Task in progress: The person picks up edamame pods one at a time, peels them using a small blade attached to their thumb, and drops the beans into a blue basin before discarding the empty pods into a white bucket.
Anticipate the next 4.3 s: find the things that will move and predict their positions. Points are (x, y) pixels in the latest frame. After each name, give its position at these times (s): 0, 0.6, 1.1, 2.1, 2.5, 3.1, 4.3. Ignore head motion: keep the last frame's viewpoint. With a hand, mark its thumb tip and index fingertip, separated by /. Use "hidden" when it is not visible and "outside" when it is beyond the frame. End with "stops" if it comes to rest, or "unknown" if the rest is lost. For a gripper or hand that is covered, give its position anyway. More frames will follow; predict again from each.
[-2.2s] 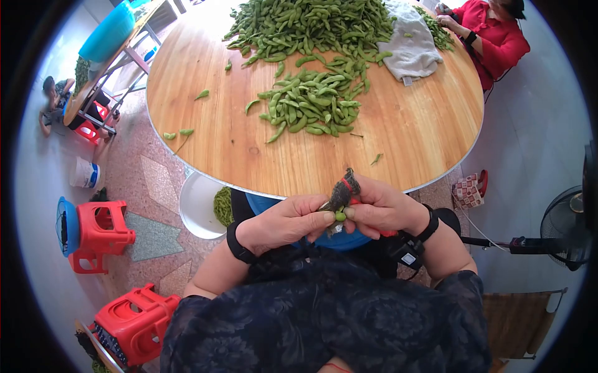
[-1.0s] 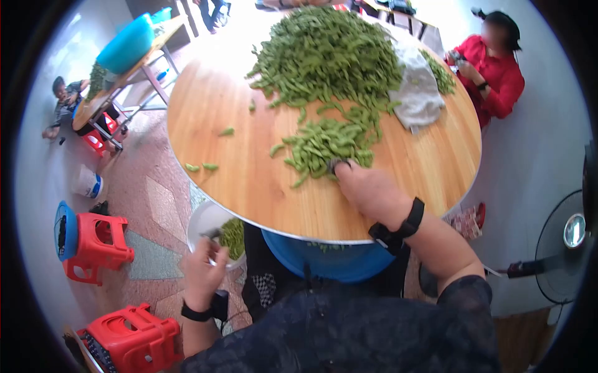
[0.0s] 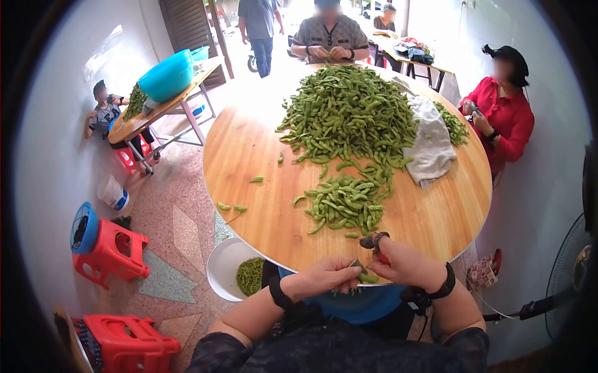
green edamame pod: (367, 278) (366, 265) (360, 269) (351, 285) (348, 287) (345, 296) hidden
small red-handled blade: (377, 256) (383, 252) (382, 296) (368, 310) (365, 292) (363, 292) hidden
left hand: (360, 265)/(356, 279) (359, 269)/(357, 283) (356, 277)/(348, 285) (348, 291)/(340, 291) (341, 290)/(334, 303) (339, 300)/(329, 310) (239, 276)/(237, 262)
right hand: (370, 267)/(372, 250) (376, 260)/(372, 250) (370, 275)/(363, 275) (358, 286)/(354, 288) (356, 288)/(359, 284) (353, 297)/(364, 293) (355, 237)/(354, 229)

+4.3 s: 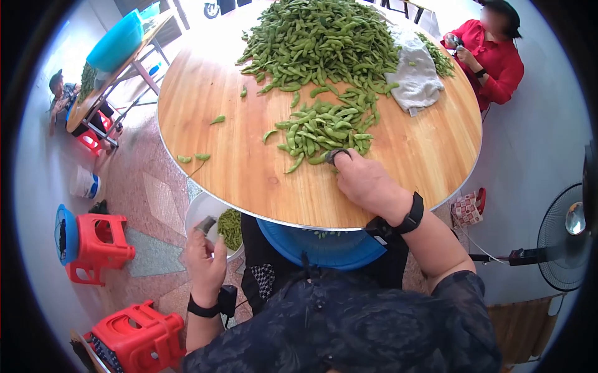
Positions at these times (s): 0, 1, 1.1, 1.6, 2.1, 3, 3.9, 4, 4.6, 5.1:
green edamame pod: hidden (339, 223) (339, 223) (342, 229) (344, 236) (335, 247) (332, 253) (332, 250) (265, 227) hidden
small red-handled blade: hidden (366, 252) (366, 252) (370, 256) (370, 258) hidden hidden hidden hidden (313, 190)
left hand: (214, 239)/(209, 223) (334, 232)/(333, 244) (335, 232)/(332, 242) (337, 239)/(329, 244) (332, 235)/(339, 246) (333, 250)/(327, 259) (336, 253)/(332, 255) (335, 251)/(332, 252) (263, 233)/(268, 221) (253, 225)/(270, 226)
right hand: (343, 173)/(340, 163) (356, 227)/(349, 224) (354, 229)/(347, 226) (359, 234)/(354, 234) (352, 239)/(341, 237) (345, 249)/(354, 242) (341, 260)/(351, 256) (342, 259)/(349, 253) (318, 191)/(325, 182) (297, 194)/(286, 170)

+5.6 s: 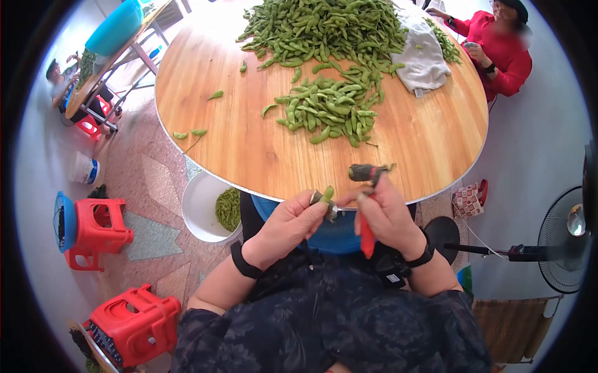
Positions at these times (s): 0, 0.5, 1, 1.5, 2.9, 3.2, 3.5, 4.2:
green edamame pod: (327, 195) (333, 196) (342, 201) (346, 209) (331, 226) (331, 232) (329, 222) (331, 230)
small red-handled blade: (366, 231) (370, 232) (373, 233) (371, 232) (348, 223) (359, 236) (370, 248) (345, 225)
left hand: (322, 204)/(324, 217) (330, 208)/(333, 219) (338, 212)/(332, 223) (345, 223)/(333, 227) (331, 230)/(324, 241) (329, 233)/(322, 245) (327, 223)/(326, 230) (329, 228)/(323, 236)
right hand: (360, 197)/(354, 179) (399, 180)/(395, 164) (360, 213)/(353, 214) (355, 214)/(352, 214) (336, 225)/(337, 220) (340, 219)/(340, 210) (342, 226)/(340, 223) (337, 228)/(333, 221)

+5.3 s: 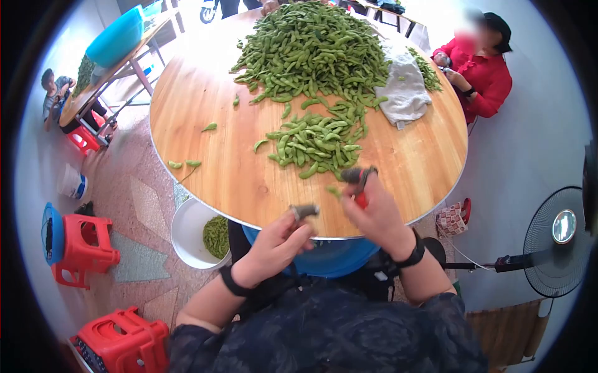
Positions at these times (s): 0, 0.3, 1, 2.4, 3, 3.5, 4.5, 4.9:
green edamame pod: (334, 191) (309, 206) (330, 224) hidden hidden (180, 227) hidden hidden
green edamame pod: (309, 172) (309, 172) (309, 172) (309, 172) (309, 172) (309, 172) (321, 220) (322, 234)
small red-handled blade: (361, 200) (360, 217) (360, 254) hidden hidden hidden (356, 243) (351, 256)
left hand: (308, 225)/(318, 220) (311, 208)/(322, 206) (325, 233)/(324, 240) (300, 272)/(298, 280) (311, 255)/(313, 269) (204, 254)/(199, 249) (318, 234)/(319, 245) (319, 248)/(313, 256)
right hand: (346, 198)/(350, 178) (349, 215)/(351, 203) (346, 231)/(338, 229) (306, 266)/(298, 260) (319, 251)/(318, 244) (334, 265)/(339, 255) (342, 211)/(335, 209) (340, 244)/(337, 243)

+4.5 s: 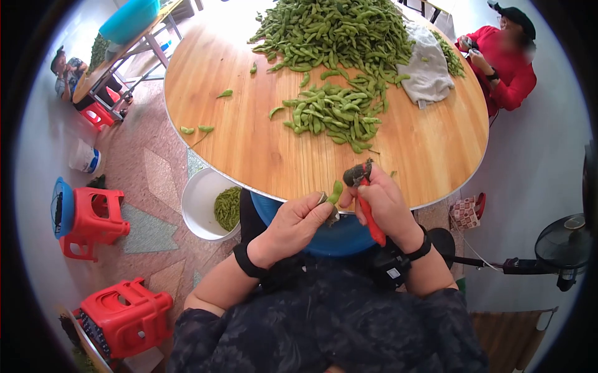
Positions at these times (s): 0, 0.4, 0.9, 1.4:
green edamame pod: (335, 193) (334, 208) (335, 227) (327, 227)
small red-handled blade: (369, 218) (363, 232) (361, 263) (347, 261)
left hand: (330, 204)/(330, 218) (330, 221)/(323, 230) (324, 244)/(317, 254) (316, 238)/(305, 236)
right hand: (358, 181)/(350, 180) (353, 218)/(349, 217) (343, 239)/(332, 233) (331, 235)/(322, 230)

